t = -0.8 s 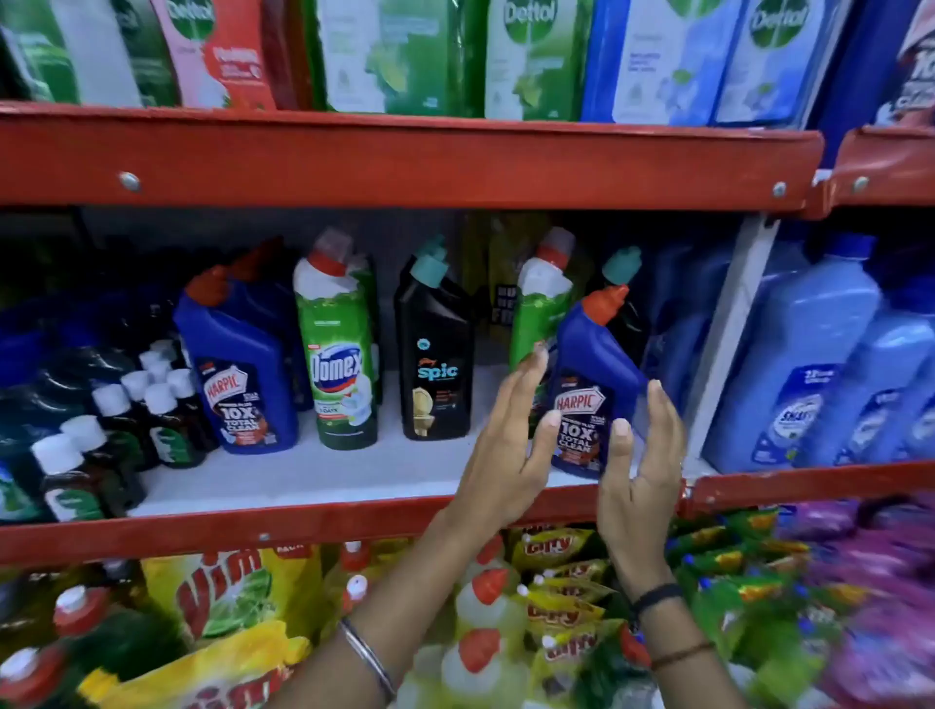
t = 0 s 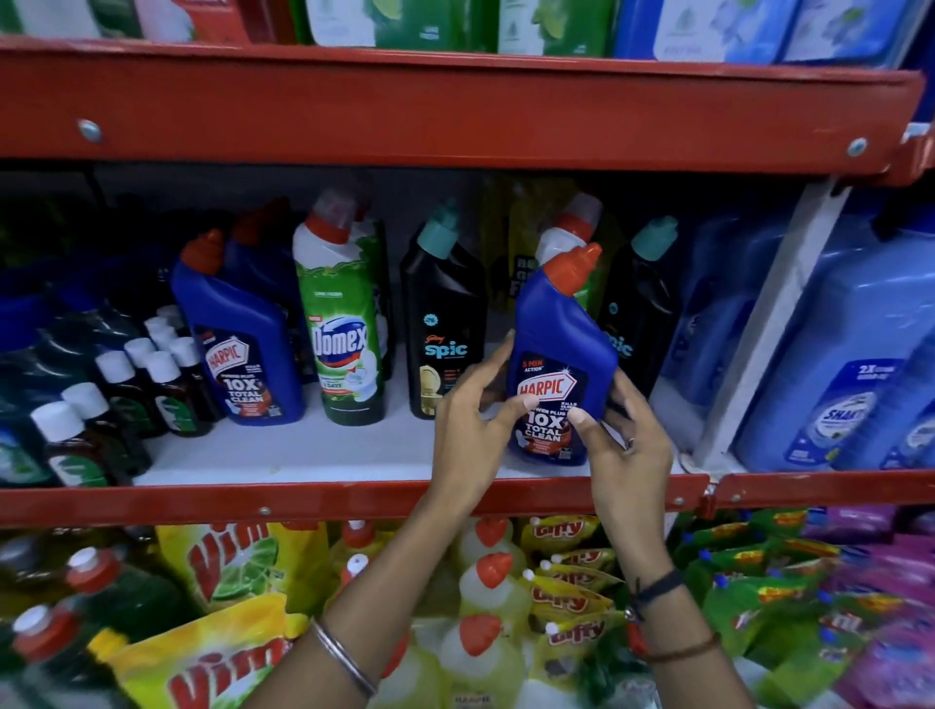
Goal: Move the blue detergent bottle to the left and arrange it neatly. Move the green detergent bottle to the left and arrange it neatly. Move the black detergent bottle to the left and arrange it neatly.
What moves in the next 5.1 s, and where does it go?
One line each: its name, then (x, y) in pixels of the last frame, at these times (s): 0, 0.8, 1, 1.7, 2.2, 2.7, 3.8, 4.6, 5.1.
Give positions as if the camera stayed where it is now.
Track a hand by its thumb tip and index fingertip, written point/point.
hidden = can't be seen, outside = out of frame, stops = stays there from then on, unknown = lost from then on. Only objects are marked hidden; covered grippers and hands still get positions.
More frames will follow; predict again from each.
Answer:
blue Harpic detergent bottle: (560, 365) (226, 373) (204, 376) stops
green Domex detergent bottle: (581, 285) (581, 285) (581, 285) (581, 285) (558, 313) (557, 328) (329, 352) stops
left hand: (527, 396)/(510, 328) (202, 407)/(170, 349) (175, 412)/(142, 353) (309, 391)/(280, 349) (528, 384)/(516, 324) (520, 381)/(508, 321) (306, 404)/(270, 337) (556, 367)/(550, 319) (597, 363)/(592, 330)
right hand: (574, 407)/(607, 364) (260, 406)/(283, 361) (235, 408)/(264, 366) (439, 371)/(444, 354) (565, 359)/(572, 316) (565, 371)/(581, 334) (346, 393)/(370, 351) (620, 372)/(668, 334) (625, 376)/(675, 331)

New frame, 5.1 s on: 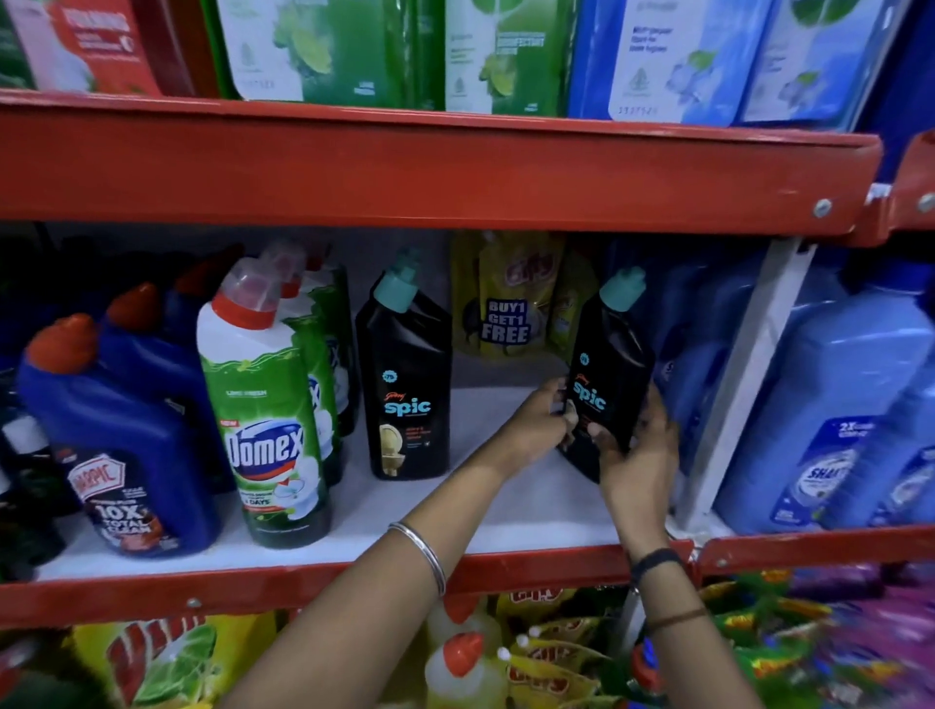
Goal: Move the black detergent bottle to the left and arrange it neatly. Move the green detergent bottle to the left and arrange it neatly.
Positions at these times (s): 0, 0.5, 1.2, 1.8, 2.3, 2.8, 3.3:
black Spic detergent bottle: (606, 382) (543, 384) (416, 416) (408, 425) (400, 424) stops
left hand: (571, 416)/(565, 379) (506, 434)/(501, 389) (381, 479)/(358, 408) unknown
right hand: (600, 430)/(650, 382) (553, 435)/(588, 395) (425, 471)/(446, 424) (465, 456)/(443, 430) (307, 529)/(330, 450) (295, 478)/(287, 437) (88, 544)/(164, 460)

